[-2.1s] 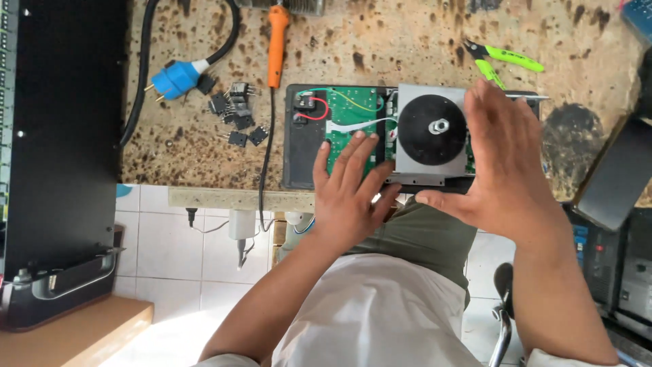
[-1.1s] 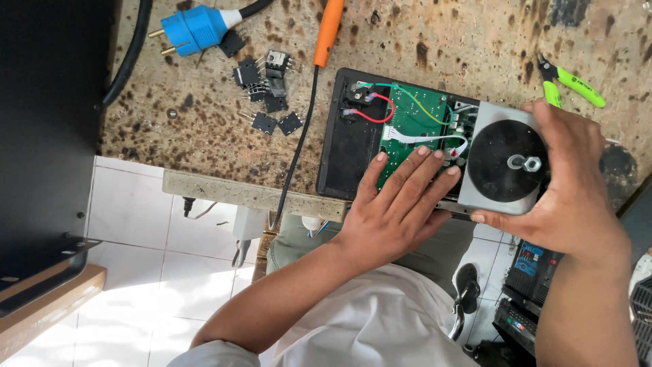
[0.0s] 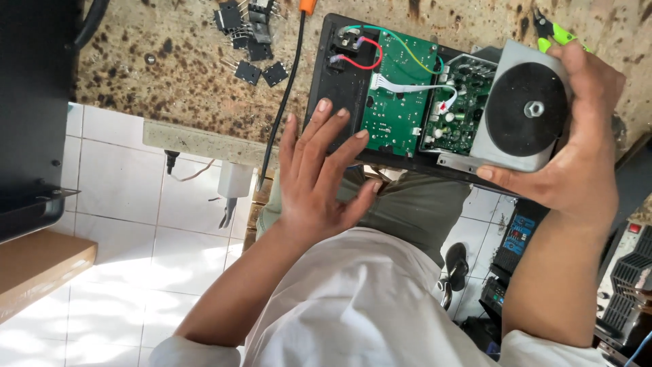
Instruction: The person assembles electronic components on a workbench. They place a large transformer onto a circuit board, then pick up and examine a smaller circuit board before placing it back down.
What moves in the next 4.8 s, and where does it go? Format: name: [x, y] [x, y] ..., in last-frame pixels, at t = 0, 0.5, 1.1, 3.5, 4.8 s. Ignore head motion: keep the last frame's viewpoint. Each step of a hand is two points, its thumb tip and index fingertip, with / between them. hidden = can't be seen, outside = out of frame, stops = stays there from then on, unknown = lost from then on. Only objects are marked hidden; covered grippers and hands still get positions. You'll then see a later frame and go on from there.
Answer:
metal transformer bracket with black disc and bolt: [523, 109] [534, 115] [569, 127] [548, 125] [556, 136]
left hand: [375, 178]/[365, 137] [389, 174]/[379, 133] [379, 167]/[374, 135] [442, 186]/[457, 165] [483, 179]/[544, 78]
right hand: [480, 172]/[573, 51] [491, 175]/[584, 62] [521, 181]/[611, 76] [603, 124]/[586, 95] [609, 129]/[593, 115]

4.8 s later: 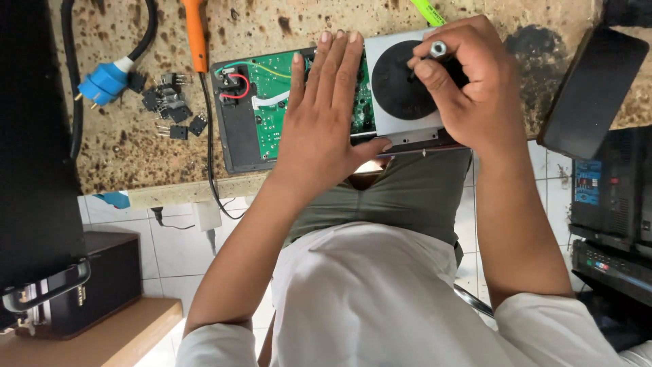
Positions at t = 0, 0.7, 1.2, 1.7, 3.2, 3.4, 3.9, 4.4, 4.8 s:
left hand: [392, 144]/[358, 43] [383, 140]/[378, 27] [367, 141]/[379, 31] [370, 138]/[378, 31] [260, 122]/[252, 37] [156, 140]/[169, 113] [183, 128]/[193, 115] [187, 126]/[198, 115] [190, 125]/[199, 115]
right hand: [423, 61]/[420, 52] [417, 55]/[415, 48] [425, 56]/[422, 33] [403, 147]/[411, 53] [561, 83]/[548, 72] [541, 107]/[525, 105] [517, 109]/[507, 106] [510, 111]/[503, 104] [510, 110]/[500, 108]

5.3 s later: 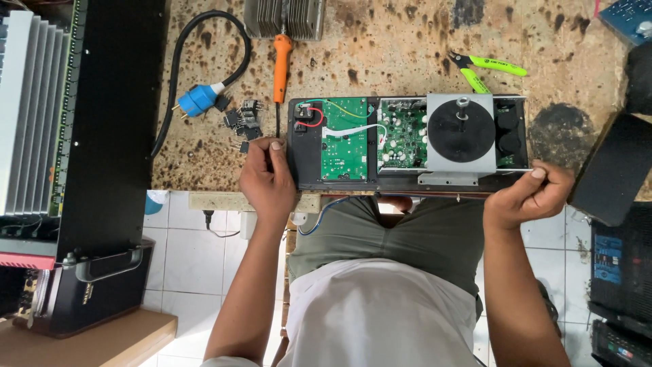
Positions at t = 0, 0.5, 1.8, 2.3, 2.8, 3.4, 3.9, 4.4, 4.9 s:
small beige circuit board: hidden hidden hidden hidden outside [651, 228] [645, 216] [639, 213] [633, 212]
left hand: [271, 146]/[279, 146] [271, 144]/[279, 147] [270, 142]/[276, 142] [253, 150]/[264, 141] [361, 135]/[356, 116] [399, 115]/[400, 102] [399, 114]/[395, 97] [388, 112]/[397, 98] [389, 112]/[399, 95]
right hand: [544, 172]/[534, 168] [546, 172]/[535, 166] outside unknown

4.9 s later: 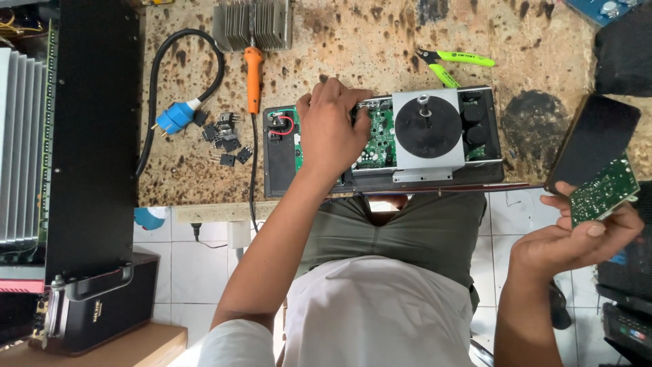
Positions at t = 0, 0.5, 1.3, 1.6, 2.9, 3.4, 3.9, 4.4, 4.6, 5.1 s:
small beige circuit board: [604, 192] [598, 196] [387, 217] [377, 208] [372, 221] [410, 226] stops
white ribbon cable: [325, 133] [325, 133] [325, 133] [325, 133] [325, 133] hidden hidden hidden hidden [355, 115]
left hand: [360, 111]/[369, 94] [381, 108]/[369, 99] [374, 251]/[364, 182] [360, 233]/[335, 167] [373, 254]/[343, 190] [345, 142]/[368, 130] [345, 137]/[361, 127] [350, 123]/[368, 113] [358, 127]/[369, 117] [349, 116]/[357, 104]
right hand: [589, 222]/[598, 205] [582, 229]/[598, 208] [395, 254]/[444, 196] [380, 244]/[434, 198] [384, 262]/[438, 244] [417, 263]/[472, 246] [419, 260]/[471, 238] stops

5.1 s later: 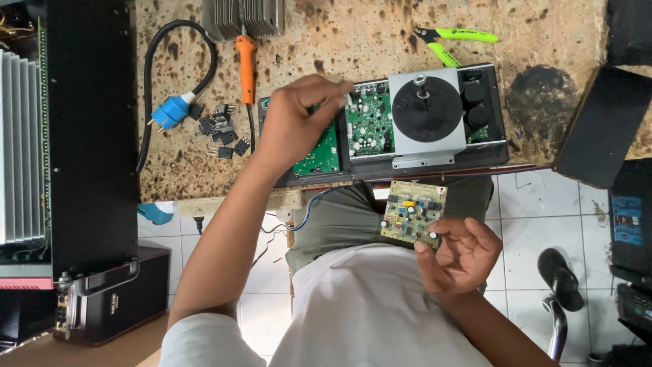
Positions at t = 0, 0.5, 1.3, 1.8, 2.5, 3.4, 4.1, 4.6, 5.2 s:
small beige circuit board: [414, 213] [403, 213] [396, 204] [367, 218] [346, 223] [330, 130] [351, 114] [352, 113] [342, 102]
white ribbon cable: [347, 99] [295, 111] [300, 109] stops
left hand: [343, 100]/[350, 87] [284, 80]/[286, 74] [334, 179]/[328, 133] [363, 254]/[346, 186] [348, 257]/[328, 193] [335, 165]/[304, 105] [353, 147]/[338, 87] [354, 145]/[339, 84] [350, 139]/[321, 74]
right hand: [423, 245]/[471, 222] [415, 244]/[455, 222] [413, 239]/[444, 224] [390, 249]/[409, 231] [502, 188]/[509, 185] [508, 167]/[529, 125] [509, 167]/[520, 127] stops

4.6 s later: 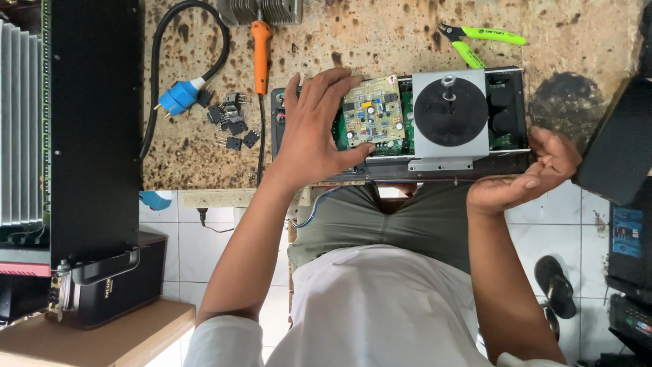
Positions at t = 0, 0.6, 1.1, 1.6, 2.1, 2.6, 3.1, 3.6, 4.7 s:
small beige circuit board: [372, 111] [364, 99] [379, 158] [395, 197] [374, 196] [375, 117] stops
left hand: [371, 145]/[360, 80] [368, 139]/[345, 69] [373, 193]/[359, 119] [380, 238]/[368, 167] [373, 229]/[353, 164] [367, 154]/[361, 87] [371, 148]/[379, 90] [371, 148]/[372, 86] [371, 149]/[369, 87]
right hand: [536, 178]/[548, 139] [535, 177]/[547, 139] [548, 238]/[558, 184] [401, 220]/[402, 199] [405, 237]/[397, 198] [552, 211]/[567, 153] [552, 189]/[570, 141] [545, 182]/[558, 139] [546, 182]/[555, 139]

